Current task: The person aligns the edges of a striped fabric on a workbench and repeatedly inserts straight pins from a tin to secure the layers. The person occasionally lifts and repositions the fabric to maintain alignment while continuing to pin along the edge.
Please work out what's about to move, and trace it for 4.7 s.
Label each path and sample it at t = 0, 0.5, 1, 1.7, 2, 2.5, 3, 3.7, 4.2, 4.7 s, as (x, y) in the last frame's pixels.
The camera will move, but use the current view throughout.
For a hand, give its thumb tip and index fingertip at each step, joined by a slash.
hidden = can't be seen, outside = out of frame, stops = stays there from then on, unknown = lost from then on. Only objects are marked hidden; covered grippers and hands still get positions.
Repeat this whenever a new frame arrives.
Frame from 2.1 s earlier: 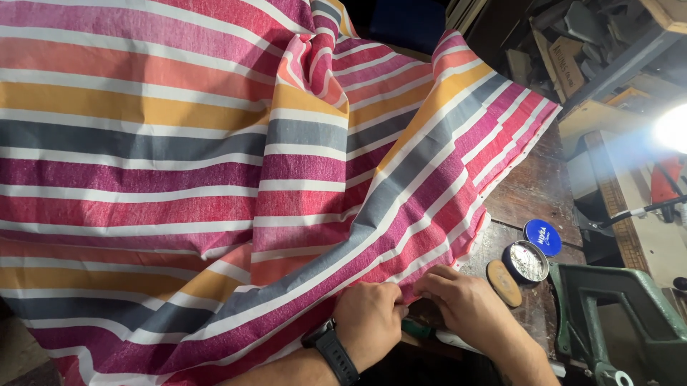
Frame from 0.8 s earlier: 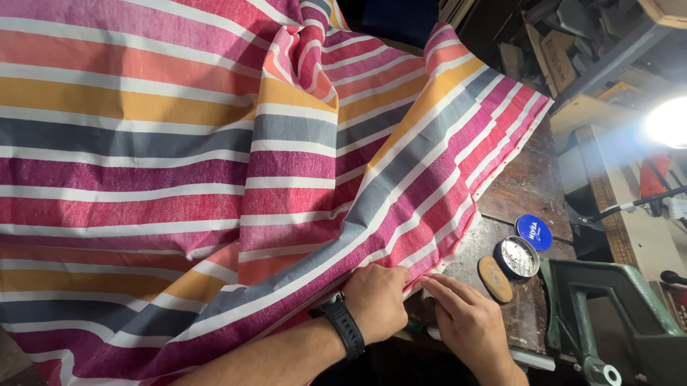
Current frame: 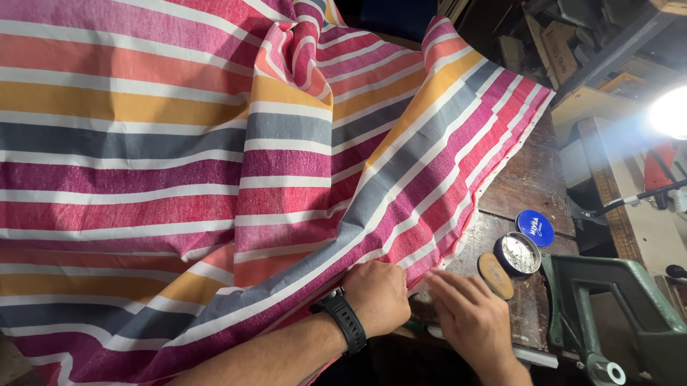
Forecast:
left hand: (402, 289)/(396, 293) (388, 299)/(394, 284) (395, 291)/(399, 294) (404, 296)/(396, 294) (402, 293)/(393, 294) (399, 303)/(393, 296) (392, 315)/(389, 272) (390, 307)/(390, 306) (397, 303)/(401, 301) (401, 301)/(399, 299)
right hand: (432, 290)/(425, 272) (416, 278)/(420, 273) (427, 280)/(424, 270) (413, 315)/(412, 283) (409, 316)/(412, 280) (414, 314)/(415, 281) (407, 321)/(407, 285) (405, 333)/(416, 281) (437, 287)/(431, 251) (431, 280)/(399, 250)

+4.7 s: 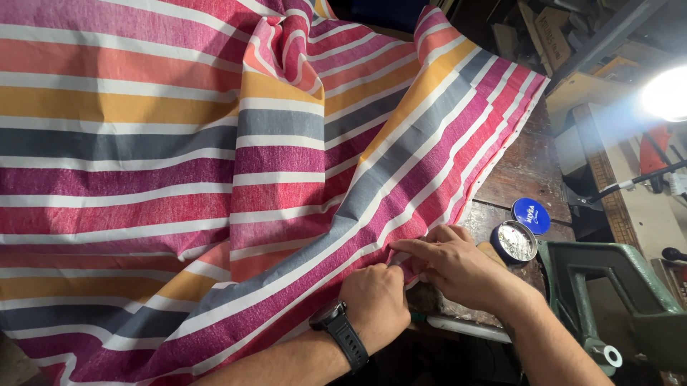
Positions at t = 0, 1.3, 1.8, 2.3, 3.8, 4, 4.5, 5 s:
striped fabric: (236, 168) (236, 167) (237, 166) (262, 168) (261, 170) (262, 169) (241, 166) (235, 168)
straight pin: hidden hidden hidden hidden (503, 234) (513, 227) (468, 248) (418, 272)
left hand: (395, 293)/(393, 291) (389, 294)/(397, 291) (386, 297)/(388, 311) (389, 295)/(389, 309) (392, 292)/(391, 302) (395, 286)/(392, 303) (385, 283)/(392, 293) (390, 287)/(392, 295)
right hand: (424, 270)/(391, 242) (418, 269)/(402, 242) (412, 275)/(423, 226) (460, 254)/(473, 225) (515, 242)/(509, 234) (517, 239)/(518, 231) (480, 266)/(477, 253) (422, 269)/(428, 265)

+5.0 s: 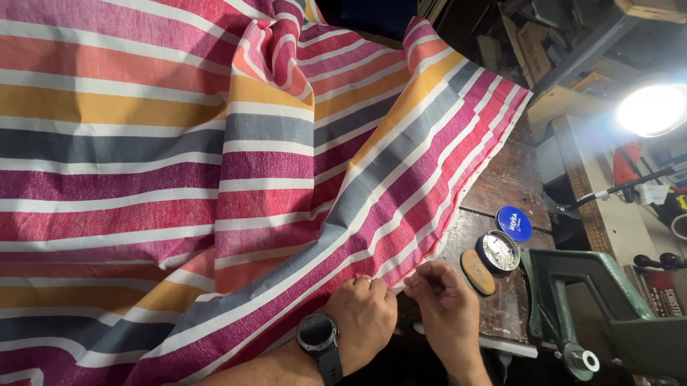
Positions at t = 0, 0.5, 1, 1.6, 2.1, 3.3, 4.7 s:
left hand: (379, 297)/(381, 306) (382, 292)/(383, 301) (377, 289)/(380, 301) (385, 281)/(383, 296) (396, 280)/(388, 294) (396, 284)/(398, 273) (317, 370)/(330, 340)
right hand: (411, 280)/(417, 275) (408, 282)/(410, 277) (407, 283)/(407, 279) (416, 287)/(408, 277) (414, 285)/(413, 278) (404, 289)/(405, 274) (438, 248)/(441, 233)

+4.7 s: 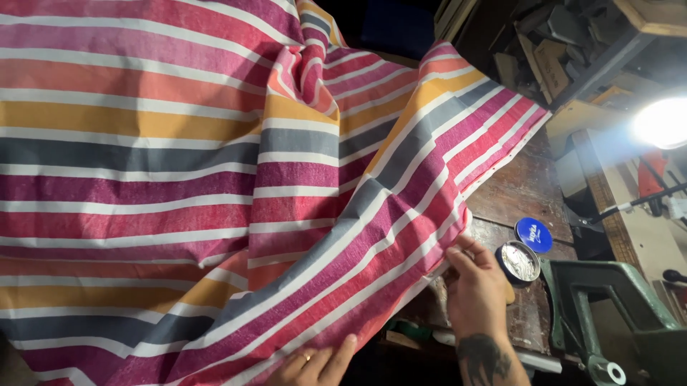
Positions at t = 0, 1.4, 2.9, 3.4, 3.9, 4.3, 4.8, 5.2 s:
striped fabric: (257, 182) (164, 202) outside (157, 170) (123, 211) (174, 215) (233, 196) (247, 192)
left hand: (338, 364)/(350, 336) outside outside unknown
right hand: (453, 252)/(456, 238) (401, 252)/(399, 232) (483, 112)/(483, 98) (450, 281)/(452, 267) (442, 317)/(439, 321) (438, 329)/(441, 330) (425, 337)/(423, 334) (412, 343)/(411, 339)

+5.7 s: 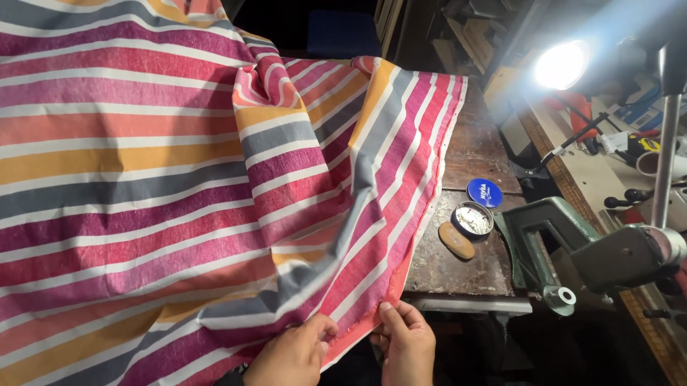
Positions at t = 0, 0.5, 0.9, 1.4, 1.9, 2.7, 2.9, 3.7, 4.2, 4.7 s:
striped fabric: (220, 188) (227, 186) (234, 181) (236, 185) (239, 186) (237, 185) (236, 185) (234, 189) stops
left hand: (317, 347)/(334, 334) (416, 301)/(403, 283) (410, 279)/(397, 282) (391, 280)/(398, 272) (398, 275)/(404, 281) (381, 291)/(384, 271) (383, 288)/(385, 275) (383, 293)/(388, 291) (383, 296)/(393, 280) (384, 299)/(400, 293)
right hand: (384, 304)/(384, 304) (407, 298)/(382, 317) (366, 328)/(382, 308) (422, 261)/(402, 250) (415, 262)/(406, 262) (415, 263)/(413, 257) (413, 261)/(416, 253) (412, 253)/(399, 243) (415, 255)/(404, 261) (415, 260)/(405, 238)

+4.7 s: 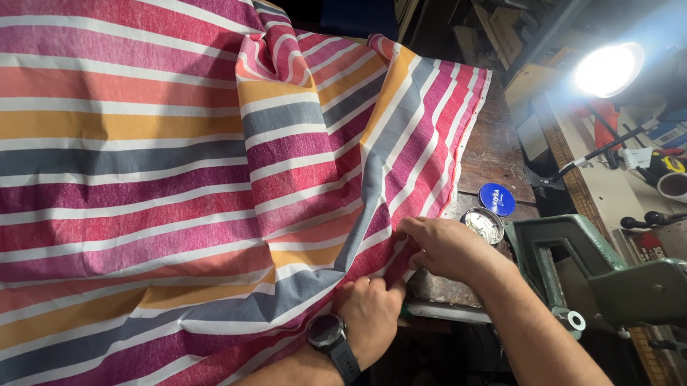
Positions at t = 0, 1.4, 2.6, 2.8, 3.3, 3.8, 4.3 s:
straight pin: hidden hidden (474, 218) (454, 231) (401, 265) (397, 270) (396, 275)
left hand: (380, 302)/(398, 296) (383, 293)/(386, 308) (390, 295)/(394, 300) (387, 297)/(391, 301) (389, 296)/(388, 300) (384, 283)/(390, 282) (388, 276)/(385, 289)
right hand: (417, 264)/(409, 239) (485, 222)/(484, 218) (485, 223)/(478, 222) (441, 260)/(426, 256) (432, 270)/(402, 265) (414, 266)/(401, 269) (416, 272)/(399, 273)

